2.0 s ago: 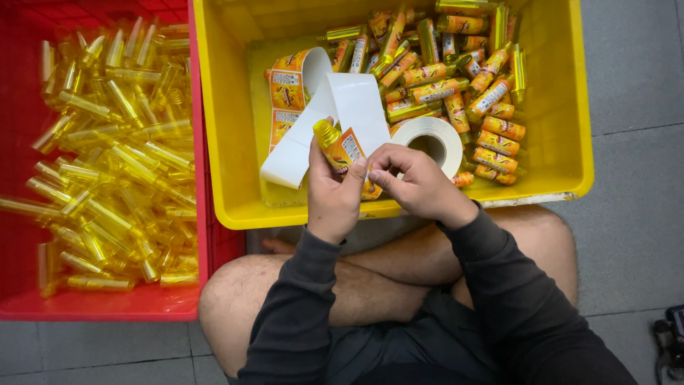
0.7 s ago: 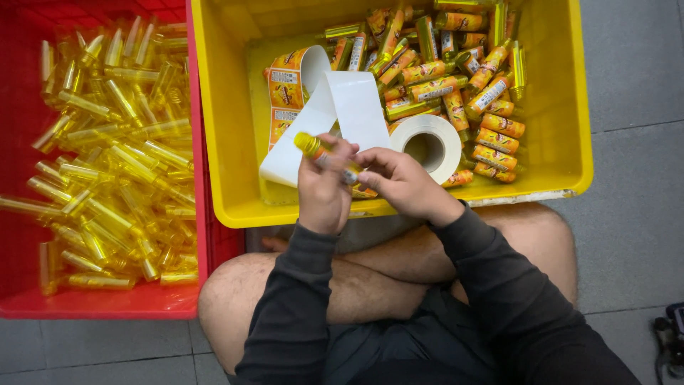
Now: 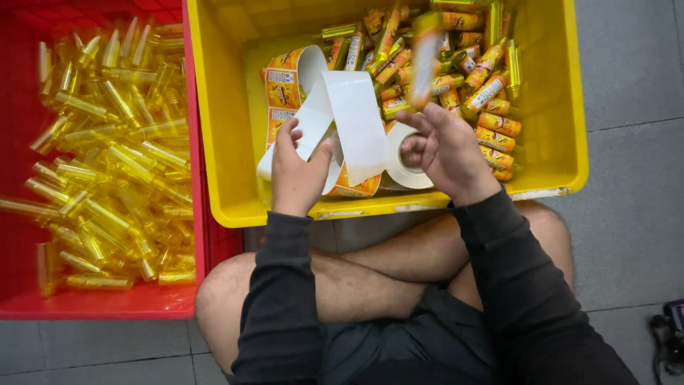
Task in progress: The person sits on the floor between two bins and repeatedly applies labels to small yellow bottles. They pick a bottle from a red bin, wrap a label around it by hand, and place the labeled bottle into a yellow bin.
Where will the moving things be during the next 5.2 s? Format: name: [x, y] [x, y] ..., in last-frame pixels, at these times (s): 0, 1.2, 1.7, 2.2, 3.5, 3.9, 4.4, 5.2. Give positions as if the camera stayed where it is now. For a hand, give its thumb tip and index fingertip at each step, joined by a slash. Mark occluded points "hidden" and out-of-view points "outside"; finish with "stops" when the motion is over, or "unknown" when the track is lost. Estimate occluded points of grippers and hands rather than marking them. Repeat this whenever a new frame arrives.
yellow bottle with orange label: [424, 59] [455, 34] stops
strip of orange labels on white backing: [321, 115] [337, 131] [300, 137] [316, 130] [325, 121] [325, 118] [322, 124] [322, 110]
orange Passion label: hidden hidden hidden [312, 127] [338, 141] [353, 145] [363, 153] [418, 108]
left hand: [329, 141]/[297, 121] [385, 206]/[391, 199] [235, 139]/[269, 102] [311, 160]/[293, 114] [337, 169]/[305, 122] [352, 174]/[323, 118] [341, 183]/[341, 127] [339, 190]/[300, 139]
right hand: [417, 115]/[408, 111] [410, 128]/[396, 127] [376, 195]/[363, 185] [379, 181]/[356, 138] [378, 152]/[386, 111] [344, 173]/[348, 152] [382, 145]/[374, 142] [449, 114]/[425, 118]

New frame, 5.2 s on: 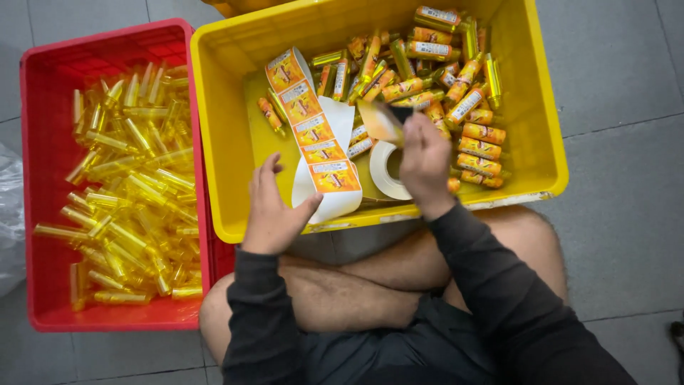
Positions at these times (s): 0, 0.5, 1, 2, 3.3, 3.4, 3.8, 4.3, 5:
orange Passion label: [383, 121] [297, 193] [172, 206] [391, 142] [373, 159] [373, 161] [366, 165] [358, 173] [355, 176]
clear yellow bottle: hidden hidden hidden [317, 151] [318, 163] [318, 164] [323, 166] [331, 168] [334, 172]
left hand: [321, 202]/[282, 157] [290, 210]/[257, 159] [154, 219]/[127, 207] [326, 174]/[308, 146] [309, 164]/[305, 141] [307, 165]/[311, 139] [308, 166]/[309, 138] [310, 169]/[312, 142] [322, 172]/[315, 142]
right hand: [410, 124]/[392, 129] [320, 196]/[325, 151] [188, 199]/[193, 203] [395, 151]/[393, 135] [380, 154]/[374, 148] [380, 156]/[375, 150] [374, 164]/[371, 157] [364, 174]/[361, 163] [359, 176]/[357, 166]

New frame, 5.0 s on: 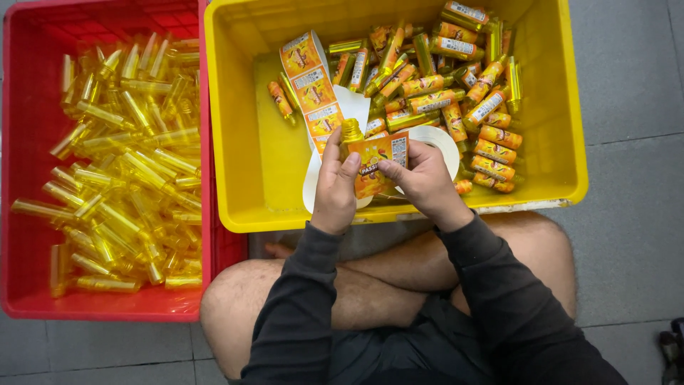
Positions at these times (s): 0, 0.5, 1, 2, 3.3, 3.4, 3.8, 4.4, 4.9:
left hand: [346, 157]/[339, 125] [350, 159]/[342, 126] [353, 160]/[343, 126] [371, 169]/[350, 125] [351, 152]/[369, 145] [334, 149]/[366, 148] [380, 181]/[370, 140] [372, 177]/[363, 146] [374, 176]/[359, 137]
right hand: [383, 164]/[381, 154] [383, 164]/[381, 155] [383, 163]/[380, 155] [382, 161]/[380, 153] [394, 147]/[393, 160] [390, 149]/[389, 163] [402, 139]/[400, 154] [394, 147]/[394, 160] [392, 150]/[390, 160]

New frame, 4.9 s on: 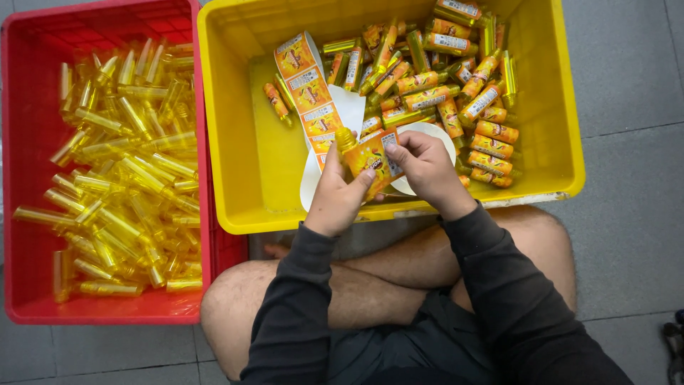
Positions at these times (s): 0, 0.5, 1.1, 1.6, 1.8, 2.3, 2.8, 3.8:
orange Passion label: [373, 163] [369, 162] [361, 170] [358, 169] [364, 166] stops
left hand: [371, 174]/[356, 135] [356, 169]/[348, 137] [354, 165]/[349, 141] [354, 163]/[348, 139] [367, 178]/[353, 141] [365, 188]/[350, 144] [368, 184]/[338, 139] [368, 175]/[356, 138]
right hand: [389, 147]/[388, 157] [383, 152]/[383, 163] [376, 160]/[380, 173] [377, 162]/[382, 174] [381, 155]/[383, 168] stops

